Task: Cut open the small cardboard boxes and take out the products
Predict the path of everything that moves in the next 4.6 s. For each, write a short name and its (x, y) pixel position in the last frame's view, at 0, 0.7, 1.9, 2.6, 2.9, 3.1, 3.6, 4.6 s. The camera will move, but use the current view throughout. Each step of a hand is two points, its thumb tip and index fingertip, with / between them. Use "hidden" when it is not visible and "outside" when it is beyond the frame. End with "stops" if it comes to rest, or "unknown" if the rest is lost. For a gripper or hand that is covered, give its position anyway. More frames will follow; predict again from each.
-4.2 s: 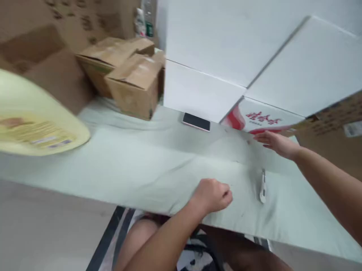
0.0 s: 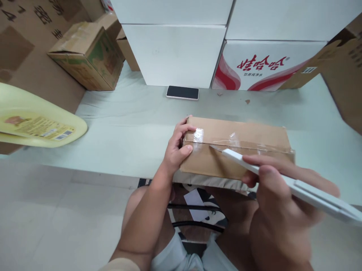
small taped cardboard box: (238, 149) (233, 146) (229, 145) (228, 143) (226, 144) (243, 148) (263, 159) (232, 159)
white utility knife: (286, 183) (337, 170) outside outside (327, 140) (285, 145) (326, 146) (326, 146)
left hand: (193, 151)/(195, 130) (193, 143)/(192, 128) (194, 141)/(191, 125) (193, 139)/(192, 123) (186, 136)/(183, 118) (188, 140)/(184, 125) (189, 139)/(184, 128) (175, 158)/(194, 146)
right hand: (261, 164)/(249, 160) (290, 152)/(276, 153) (325, 152)/(306, 154) (353, 158)/(341, 167) (325, 140)/(309, 139) (265, 146)/(271, 139) (331, 160)/(298, 157) (296, 193)/(248, 185)

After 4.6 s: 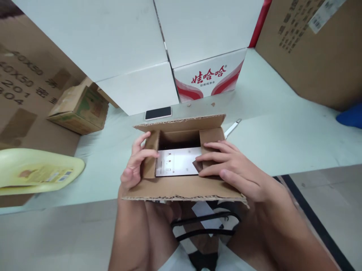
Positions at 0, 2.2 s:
small taped cardboard box: (181, 160) (70, 156)
white product box with brown pattern: (178, 162) (167, 175)
right hand: (218, 173)/(198, 177) (191, 149)/(173, 152)

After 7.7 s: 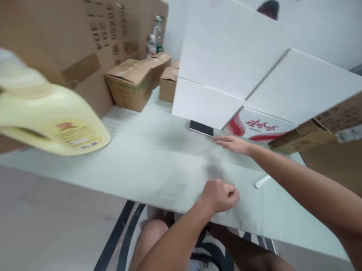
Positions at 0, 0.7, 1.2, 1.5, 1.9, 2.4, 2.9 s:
small cardboard box with green and coconut print: (130, 84) (126, 88) (136, 104) (172, 141) (202, 150) (256, 179) (266, 189)
white utility knife: (262, 181) (262, 181) (262, 181) (262, 181) (257, 185) outside hidden
left hand: (234, 192)/(226, 200) (194, 173)/(184, 173) (182, 154)/(176, 167) (133, 143)/(132, 141) (177, 146)/(166, 135) (233, 175)/(222, 165) (243, 182)/(228, 167)
right hand: (216, 142)/(211, 141) (119, 91)/(121, 85) (164, 117)/(158, 109) (246, 169)/(244, 159) (261, 194)/(265, 197) (361, 212)/outside unknown

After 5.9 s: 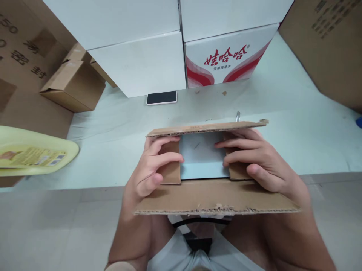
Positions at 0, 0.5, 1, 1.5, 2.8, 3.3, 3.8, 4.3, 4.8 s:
small cardboard box with green and coconut print: (209, 167) (216, 161) (208, 161) (198, 153) (162, 141) (159, 142) (106, 134) (93, 126) (93, 126)
light blue product box: (204, 158) (204, 158) (189, 165) (170, 147) (165, 140) (164, 130) (188, 126) (202, 123) (207, 109)
left hand: (163, 180)/(182, 163) (169, 189)/(149, 163) (149, 162)/(137, 175) (131, 148)/(130, 166) (91, 146)/(107, 151) (89, 147)/(105, 153) (40, 171)/(54, 165) (135, 191)/(134, 172) unknown
right hand: (245, 170)/(224, 169) (272, 177)/(274, 191) (205, 188)/(195, 177) (173, 154)/(166, 155) (174, 171)/(171, 138) (180, 166)/(141, 120) unknown

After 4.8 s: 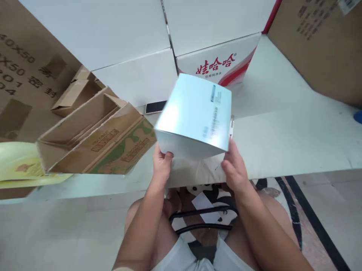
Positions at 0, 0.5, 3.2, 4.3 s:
small cardboard box with green and coconut print: (99, 135) (99, 135) (99, 135) (107, 154)
light blue product box: (195, 117) (175, 127) (269, 64) hidden
right hand: (219, 161)/(219, 131) (214, 154)/(214, 132) (281, 69)/(275, 73) (139, 125)/(139, 121)

